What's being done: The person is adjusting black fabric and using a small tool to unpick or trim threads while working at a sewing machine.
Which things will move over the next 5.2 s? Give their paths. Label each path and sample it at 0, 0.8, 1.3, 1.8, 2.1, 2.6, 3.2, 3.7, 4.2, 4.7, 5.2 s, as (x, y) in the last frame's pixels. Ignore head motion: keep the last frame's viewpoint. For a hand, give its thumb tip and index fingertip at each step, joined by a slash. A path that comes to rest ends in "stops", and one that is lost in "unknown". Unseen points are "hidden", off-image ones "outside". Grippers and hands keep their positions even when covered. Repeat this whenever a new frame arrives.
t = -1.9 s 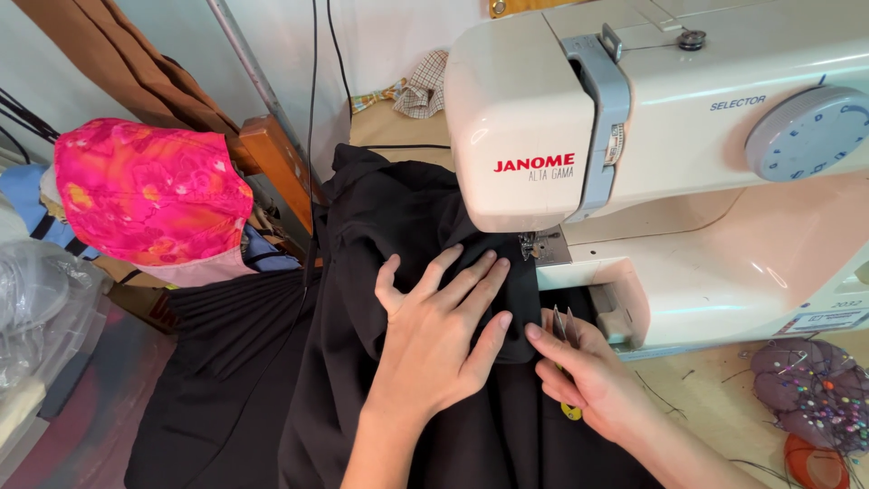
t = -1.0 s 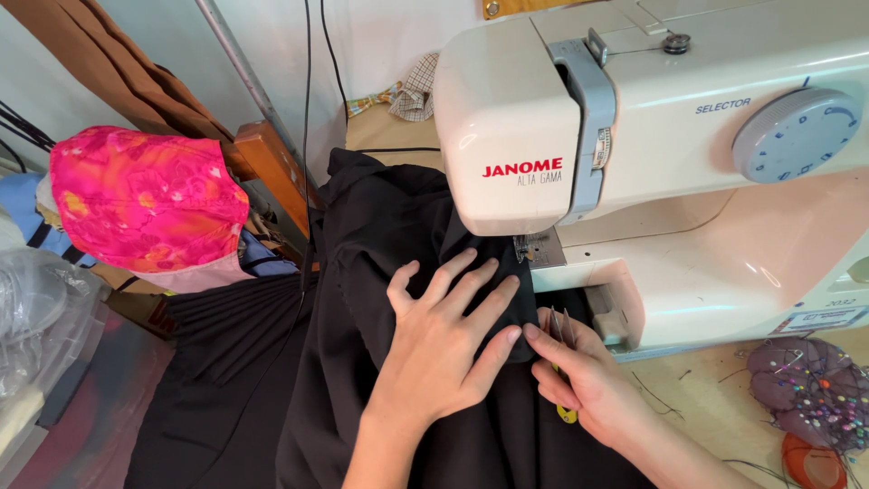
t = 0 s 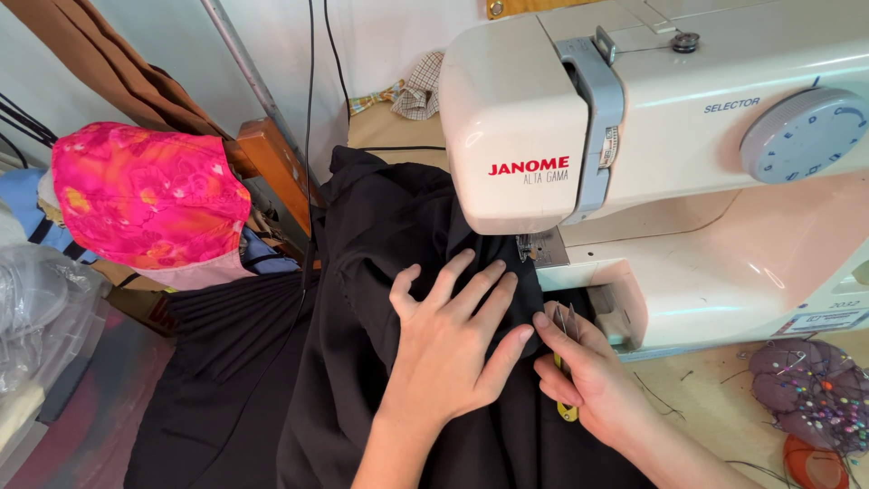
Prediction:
left hand: (526, 327)/(509, 280) (515, 307)/(498, 258) (511, 305)/(498, 256) (508, 302)/(496, 258) (488, 315)/(511, 300) (477, 317)/(506, 275) (486, 311)/(501, 268) (476, 305)/(491, 262) (474, 307)/(444, 267) (475, 314)/(497, 276) (490, 320)/(510, 286)
right hand: (532, 315)/(557, 342) (528, 319)/(553, 344) (525, 329)/(555, 348) (524, 328)/(544, 345) (526, 328)/(551, 343) (522, 331)/(561, 349) (524, 330)/(550, 344) (535, 324)/(534, 336) (528, 333)/(565, 350) (523, 338)/(574, 356) (522, 338)/(555, 356)

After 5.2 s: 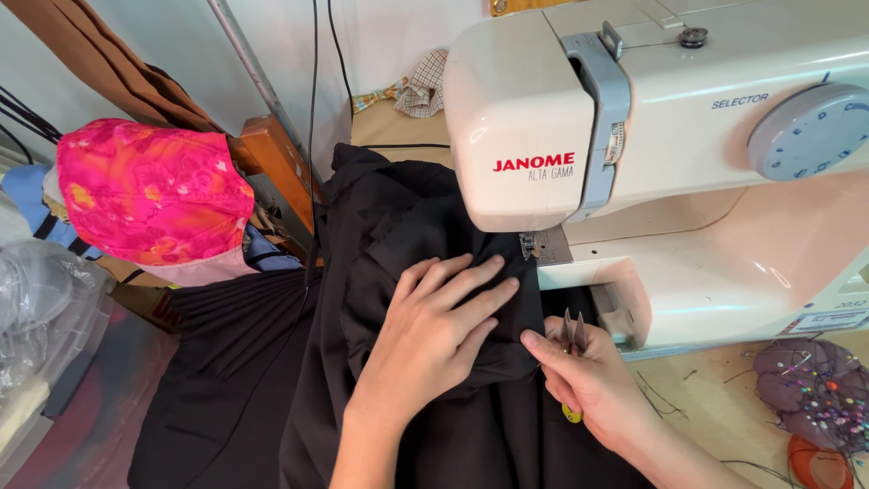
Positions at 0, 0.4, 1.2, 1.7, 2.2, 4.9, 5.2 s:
yellow-handled thread snips: (572, 364) (576, 360) (575, 361) (574, 354) (580, 343) hidden (868, 362)
left hand: (494, 317)/(514, 283) (495, 315)/(512, 283) (472, 322)/(525, 306) (479, 310)/(520, 275) (469, 297)/(506, 258) (508, 280)/(493, 227) (509, 279)/(491, 229)
right hand: (525, 336)/(558, 354) (528, 333)/(575, 353) (525, 341)/(555, 356) (527, 327)/(555, 341) (538, 314)/(555, 318) (830, 273)/(863, 282) (800, 287)/(814, 299)

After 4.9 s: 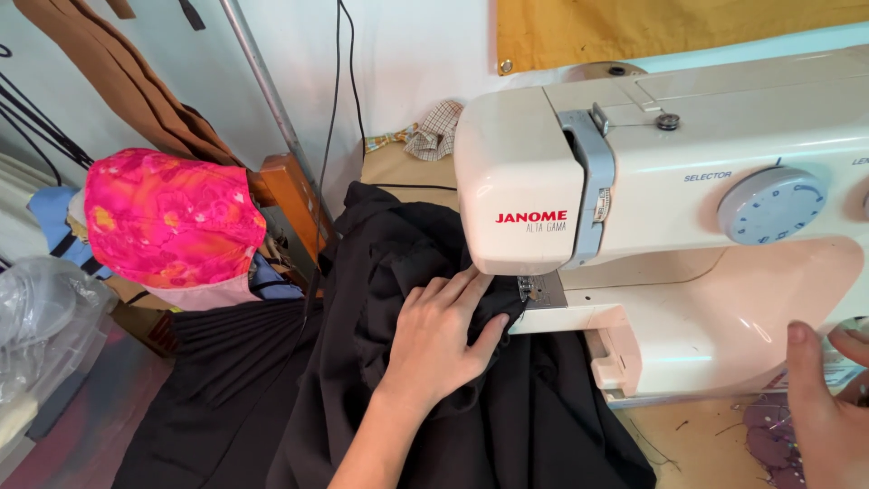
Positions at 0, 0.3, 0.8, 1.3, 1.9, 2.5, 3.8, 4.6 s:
black fabric garment: (414, 340) (412, 338) (409, 346) (402, 344) (403, 342) (405, 346) (407, 358) (405, 355)
yellow-handled thread snips: hidden (837, 413) (810, 341) outside (777, 268) (724, 361) (578, 382) (577, 399)
left hand: (500, 318)/(488, 267) (501, 317)/(487, 269) (501, 330)/(497, 297) (501, 332)/(495, 299) (503, 332)/(495, 297) (503, 331)/(495, 297) (502, 333)/(494, 343) (501, 346)/(470, 367)
right hand: (803, 327)/(834, 337) (773, 338)/(786, 350) (774, 283)/(767, 298) (740, 193)/(816, 224) (706, 216)/(812, 199) (678, 305)/(671, 315) (527, 369)/(541, 371) (547, 356)/(557, 370)

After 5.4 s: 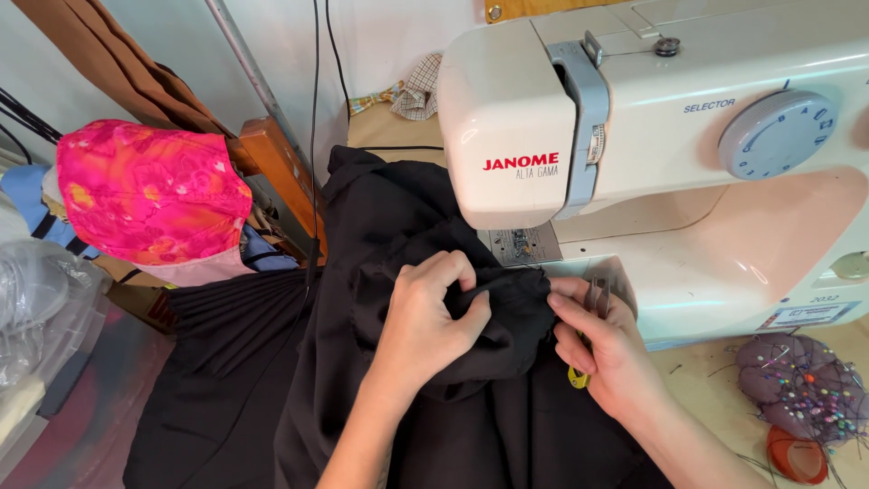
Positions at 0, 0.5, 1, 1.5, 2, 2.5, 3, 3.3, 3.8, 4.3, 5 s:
yellow-handled thread snips: (587, 334) (590, 335) (595, 333) (587, 298) (559, 311) (557, 313) (575, 328) (582, 319) (577, 311) (564, 306) (575, 294)
left hand: (479, 296)/(460, 302) (467, 292)/(471, 286) (463, 287)/(466, 283) (459, 293)/(505, 275) (466, 300)/(513, 282) (467, 303)/(515, 285) (472, 306)/(522, 292) (468, 288)/(500, 272) (459, 286)/(476, 277) (471, 304)/(510, 263) (474, 278)/(517, 264)
right hand: (552, 299)/(542, 296) (561, 304)/(539, 289) (599, 303)/(548, 292) (590, 300)/(558, 282) (552, 309)/(552, 321) (553, 314)/(552, 330) (567, 298)/(562, 329) (546, 314)/(553, 315) (546, 297)/(556, 306) (535, 297)/(520, 279) (549, 277)/(533, 269)

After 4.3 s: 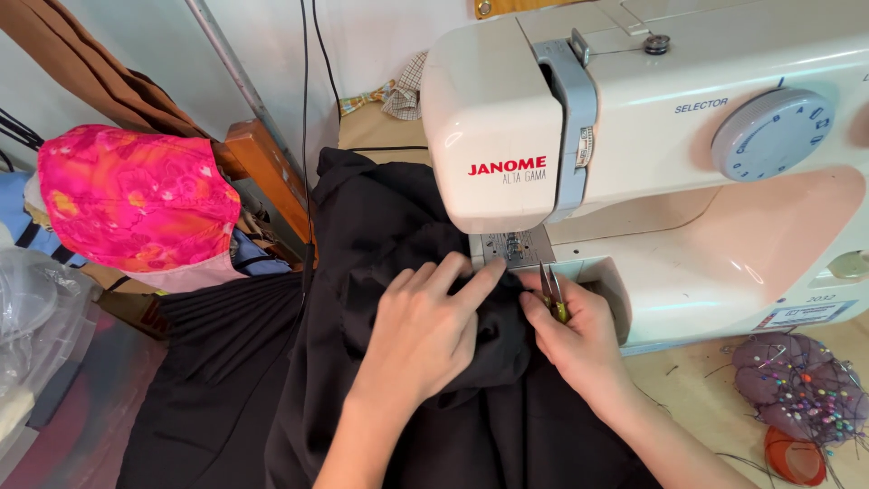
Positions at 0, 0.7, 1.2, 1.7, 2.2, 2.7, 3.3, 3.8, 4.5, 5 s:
yellow-handled thread snips: (557, 304) (567, 292) (555, 310) (533, 308) (558, 304) (566, 312) (573, 304) (597, 242) (591, 253) (650, 286)
left hand: (461, 304)/(501, 262) (464, 278)/(508, 264) (461, 265)/(495, 240) (464, 264)/(504, 259) (453, 263)/(481, 245) (478, 249)/(493, 242) (510, 277)/(494, 253) (486, 293)/(492, 255) (480, 295)/(488, 255) (489, 294)/(491, 259)
right hand: (528, 295)/(512, 278) (541, 276)/(525, 268) (533, 286)/(522, 265) (540, 294)/(518, 261) (529, 289)/(527, 289) (528, 295)/(519, 293) (543, 288)/(531, 282) (602, 175)/(584, 169) (581, 190)/(564, 172) (630, 236)/(598, 246)

